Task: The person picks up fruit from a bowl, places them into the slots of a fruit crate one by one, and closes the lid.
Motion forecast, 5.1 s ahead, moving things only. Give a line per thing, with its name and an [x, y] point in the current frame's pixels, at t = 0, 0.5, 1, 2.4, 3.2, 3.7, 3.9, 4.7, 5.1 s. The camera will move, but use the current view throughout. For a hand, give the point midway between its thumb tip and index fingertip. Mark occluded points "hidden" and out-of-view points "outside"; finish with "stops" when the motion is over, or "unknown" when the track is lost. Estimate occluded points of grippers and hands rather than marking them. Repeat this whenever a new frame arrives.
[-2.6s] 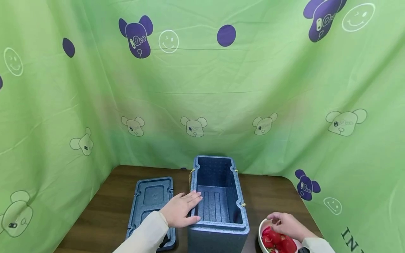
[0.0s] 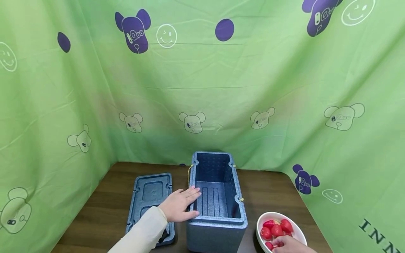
red strawberry: hidden hidden [281, 230] [261, 190] [248, 186] [234, 184] [231, 187] [210, 182] [211, 182]

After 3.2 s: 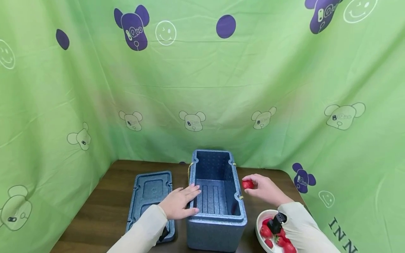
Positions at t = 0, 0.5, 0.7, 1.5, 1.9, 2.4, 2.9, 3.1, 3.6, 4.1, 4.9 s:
red strawberry: [248, 185] [236, 181] [232, 183] [213, 181] [210, 182] [210, 183] [209, 187] [209, 188] [224, 207] stops
right hand: [255, 186] [244, 183] [238, 184] [222, 184] [219, 185] [218, 186] [219, 192] [219, 192] [219, 189] [221, 182] [240, 188]

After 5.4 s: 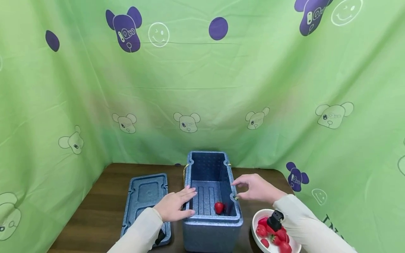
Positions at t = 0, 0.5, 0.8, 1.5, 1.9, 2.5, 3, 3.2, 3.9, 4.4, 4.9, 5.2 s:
right hand: [246, 190] [267, 201] [280, 207] [283, 221] [281, 226] [280, 229] [279, 229] [278, 229] [277, 230] [276, 230] [276, 228] [277, 223]

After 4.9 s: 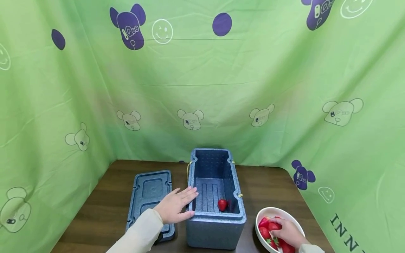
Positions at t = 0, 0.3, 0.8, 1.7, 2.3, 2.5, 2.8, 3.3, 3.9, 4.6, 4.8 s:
red cherry with stem: [274, 227] [275, 221] [273, 207] [262, 192] [248, 186] [244, 183] [238, 181] [228, 174] [220, 174] [216, 175] [213, 176]
right hand: [280, 226] [281, 221] [280, 207] [268, 192] [255, 186] [251, 184] [244, 182] [235, 174] [228, 174] [222, 177] [219, 178]

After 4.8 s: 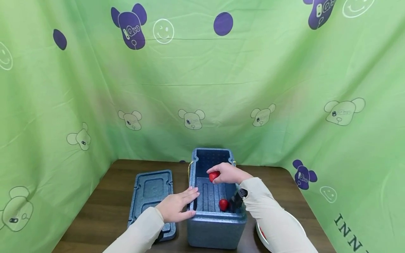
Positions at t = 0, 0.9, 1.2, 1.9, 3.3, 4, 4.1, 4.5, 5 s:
red cherry with stem: [215, 176] [213, 182] [211, 184] [211, 186] [210, 180] stops
right hand: [221, 178] [219, 183] [217, 186] [218, 188] [225, 182] [257, 187] [260, 188] [273, 204] [277, 220]

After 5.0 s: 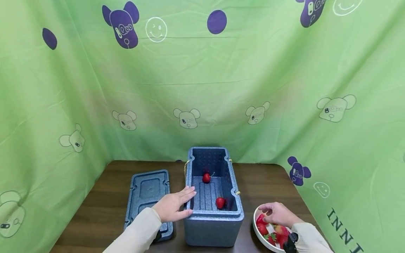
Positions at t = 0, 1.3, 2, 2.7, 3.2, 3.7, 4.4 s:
red cherry with stem: [263, 228] hidden [261, 220] [261, 206] [256, 199] [249, 186] [236, 181]

